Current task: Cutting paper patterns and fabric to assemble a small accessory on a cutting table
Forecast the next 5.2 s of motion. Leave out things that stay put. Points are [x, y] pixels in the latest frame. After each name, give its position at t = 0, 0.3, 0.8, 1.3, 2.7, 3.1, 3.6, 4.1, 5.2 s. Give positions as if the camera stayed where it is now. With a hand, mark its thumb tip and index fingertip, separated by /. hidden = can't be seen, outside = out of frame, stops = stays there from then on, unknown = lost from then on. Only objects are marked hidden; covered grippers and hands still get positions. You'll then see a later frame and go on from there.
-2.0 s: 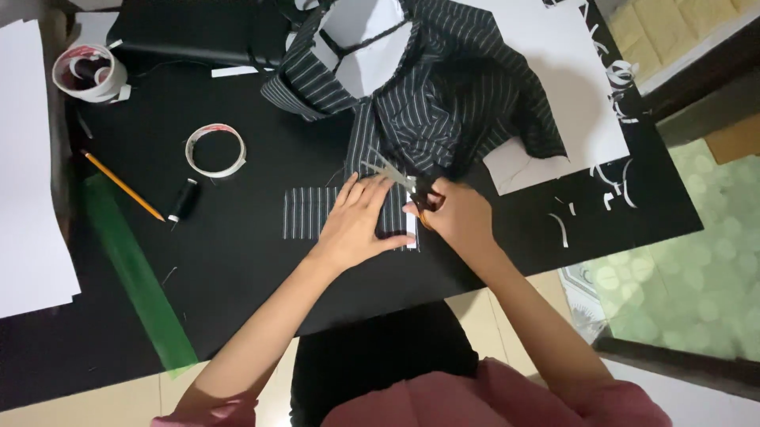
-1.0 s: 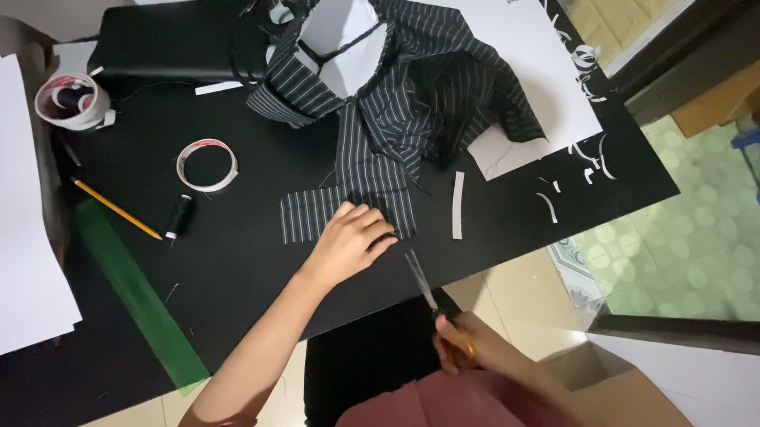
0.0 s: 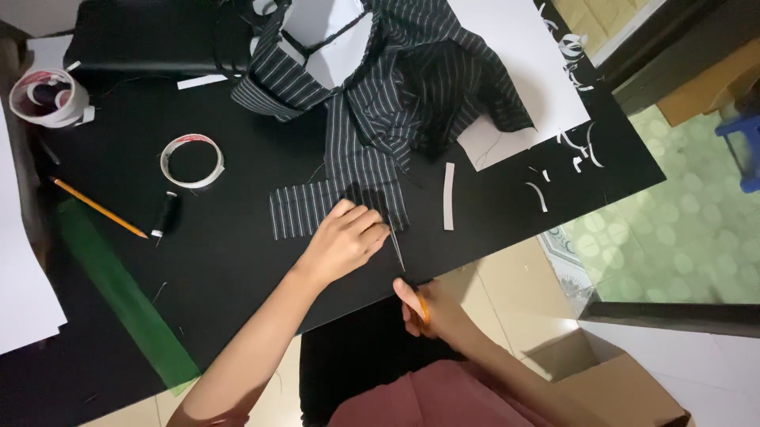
orange-and-black scissors: [406, 278] [404, 274] [403, 273] [405, 274] [402, 263] [400, 257] [400, 258] [404, 245] [402, 238]
right hand: [391, 282]/[407, 325] [390, 277]/[406, 321] [389, 278]/[404, 320] [391, 279]/[409, 319] [397, 257]/[404, 310] [410, 270]/[398, 289] [400, 261]/[404, 293] [404, 242]/[400, 289] [394, 237]/[401, 268]

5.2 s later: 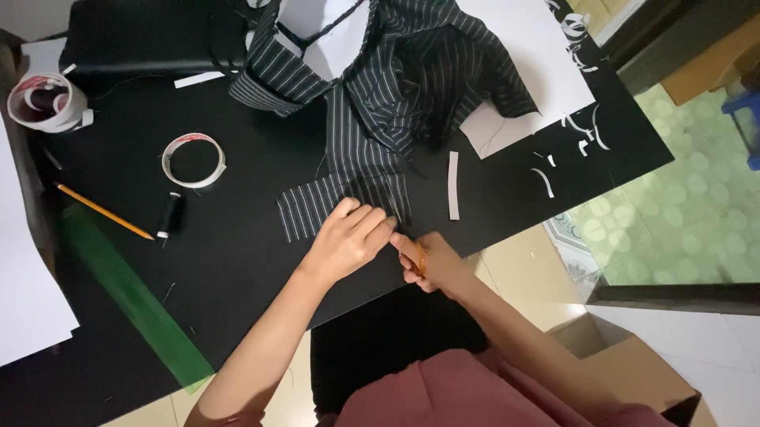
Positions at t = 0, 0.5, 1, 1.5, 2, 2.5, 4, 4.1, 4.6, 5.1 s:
orange-and-black scissors: [405, 231] [404, 220] [401, 218] [401, 219] [402, 211] [401, 211] [396, 198] [393, 195] [389, 196] [432, 232]
left hand: [397, 223]/[382, 236] [394, 225]/[377, 239] [390, 227]/[377, 238] [391, 229]/[376, 241] [393, 229]/[375, 245] [394, 230]/[378, 245] [362, 178]/[357, 183] stops
right hand: [397, 230]/[405, 261] [399, 207]/[400, 254] [390, 206]/[399, 253] [390, 210]/[402, 249] [388, 200]/[400, 242] [384, 204]/[400, 241] [390, 195]/[397, 244] [386, 191]/[392, 241] [376, 188]/[386, 231] [429, 239]/[457, 269]

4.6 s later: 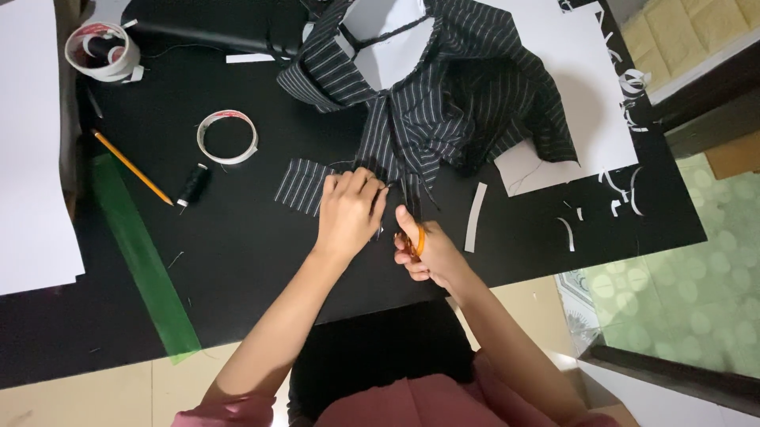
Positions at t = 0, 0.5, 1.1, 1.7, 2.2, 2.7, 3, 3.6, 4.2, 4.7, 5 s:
orange-and-black scissors: [408, 213] [443, 260] [468, 218] [443, 197] [421, 189] [427, 190] [499, 209] [457, 108] [525, 32] outside outside
large black pinstriped fabric: [461, 101] [464, 100] [461, 101] [464, 102] [459, 101] [456, 94] [460, 91] [464, 121] [460, 84] [474, 4] outside
narrow pinstriped fabric strip: hidden hidden [394, 223] [386, 229] [381, 225] [377, 221] [372, 202] [314, 220] hidden hidden hidden
pinstriped pouch with white lining: [361, 52] [361, 52] [361, 52] [361, 52] [361, 52] [361, 52] [361, 52] [361, 52] [374, 26] [331, 27] [288, 34]
left hand: [385, 187]/[380, 191] [388, 188]/[381, 191] [395, 193]/[390, 192] [392, 212]/[397, 207] [389, 215]/[393, 206] [386, 208]/[390, 202] [382, 194]/[388, 189] [295, 219]/[288, 204] [395, 109]/[332, 72] [341, 43]/[294, 15] [277, 61]/[262, 58]
right hand: [397, 203]/[397, 247] [439, 266]/[460, 303] [463, 227]/[489, 258] [444, 206]/[472, 229] [422, 202]/[458, 218] [436, 213]/[466, 218] [506, 234]/[534, 236] [446, 139]/[484, 101] [494, 74]/[506, 81] unknown

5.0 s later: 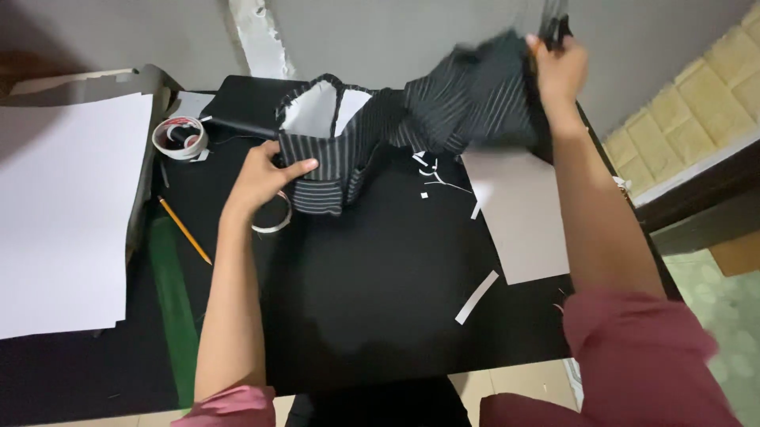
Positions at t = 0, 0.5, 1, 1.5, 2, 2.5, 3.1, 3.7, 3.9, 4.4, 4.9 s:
orange-and-black scissors: [555, 26] [448, 192] [441, 193] stops
long white paper strip: [476, 297] [476, 297] [470, 297] [463, 354] [407, 262] [401, 264] [401, 261] [399, 266] [397, 267] [397, 277] [400, 286]
large black pinstriped fabric: [475, 97] [480, 132] stops
narrow pinstriped fabric strip: hidden [275, 249] [385, 275] [413, 270] [403, 273] [398, 271] [395, 267] [395, 269] [394, 269] [399, 295] [406, 307]
left hand: [315, 162]/[304, 159] [261, 213]/[273, 187] [378, 257]/[372, 236] [394, 293]/[398, 278] [409, 326]/[401, 298] [401, 322]/[399, 299] [394, 322]/[395, 299] [394, 326]/[395, 301] [395, 320]/[395, 296] [386, 326]/[374, 305] [428, 320]/[402, 285]
right hand: [532, 35]/[545, 47] [456, 201]/[461, 193] [459, 313]/[466, 297] [468, 370]/[455, 366] [412, 250]/[418, 244] [405, 249]/[405, 245] [401, 251]/[409, 238] [404, 255]/[411, 233] [404, 252]/[411, 233] [419, 269]/[417, 255] [420, 263]/[417, 258]

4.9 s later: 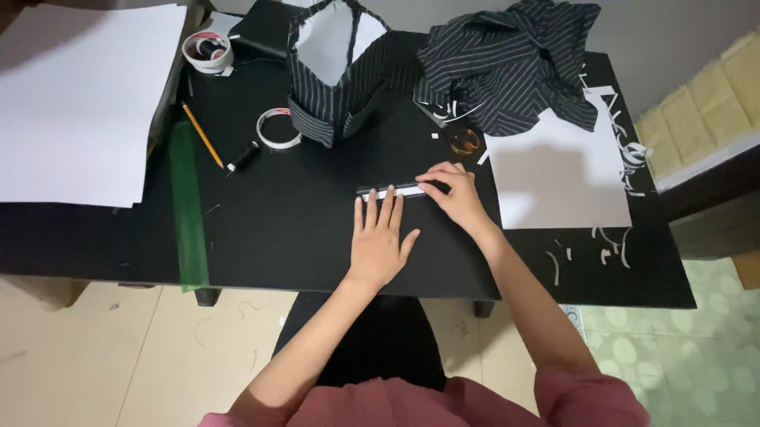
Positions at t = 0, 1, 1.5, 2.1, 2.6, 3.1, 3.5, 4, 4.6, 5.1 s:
orange-and-black scissors: [454, 134] [454, 134] [454, 134] [454, 134] [454, 134] [454, 134] [454, 134] [458, 136] [497, 169] [393, 213]
long white paper strip: [395, 192] [385, 180] [383, 180] [386, 187] stops
thin white tape roll: [279, 128] [279, 128] [279, 128] [280, 128] [254, 134] [294, 148] [318, 165] [299, 179] [294, 178] [332, 186]
short piece of white tape: hidden hidden hidden hidden hidden hidden hidden [308, 160] [310, 153] [363, 165]
left hand: [418, 233]/[399, 200] [403, 215]/[392, 191] [398, 214]/[389, 188] [285, 154]/[280, 136] [258, 152]/[253, 146] [301, 171]/[302, 162] [334, 174]/[333, 160] [300, 175]/[306, 170] [302, 171]/[308, 163] [346, 177]/[355, 175]
right hand: [420, 186]/[417, 181] [398, 189]/[400, 181] [415, 174]/[413, 170] [398, 192]/[397, 185] [415, 163]/[409, 152] [315, 160]/[310, 135] [341, 167]/[339, 161] [460, 141]/[469, 136] [477, 186]/[475, 196] [383, 250]/[402, 231]

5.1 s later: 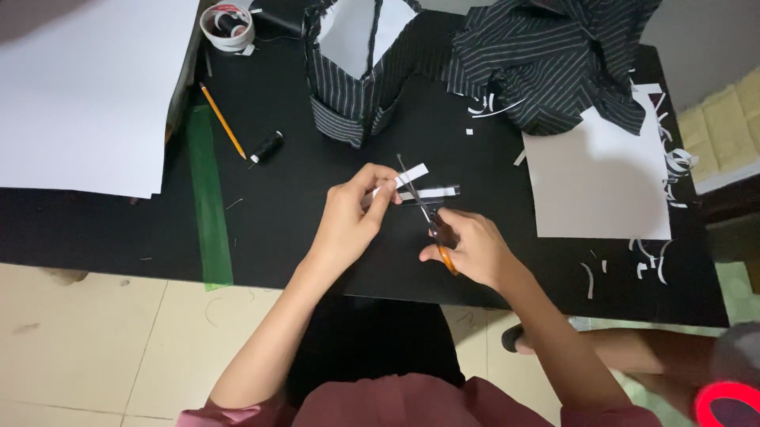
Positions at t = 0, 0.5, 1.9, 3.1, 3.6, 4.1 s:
orange-and-black scissors: [430, 219] [422, 216] [439, 217] [448, 184] [457, 139] [456, 154]
thin white tape roll: [375, 195] [373, 193] [393, 190] [305, 150] stops
short piece of white tape: [412, 174] [410, 176] [430, 189] [414, 173] [417, 109] [425, 125]
left hand: [392, 187]/[402, 185] [391, 184]/[400, 184] [406, 210]/[399, 160] [412, 183]/[412, 172] [416, 114]/[414, 106] [421, 130]/[411, 100]
right hand: [419, 258]/[439, 238] [409, 248]/[435, 243] [430, 258]/[464, 243] [474, 207]/[475, 162] [455, 163]/[477, 137] [443, 165]/[449, 177]

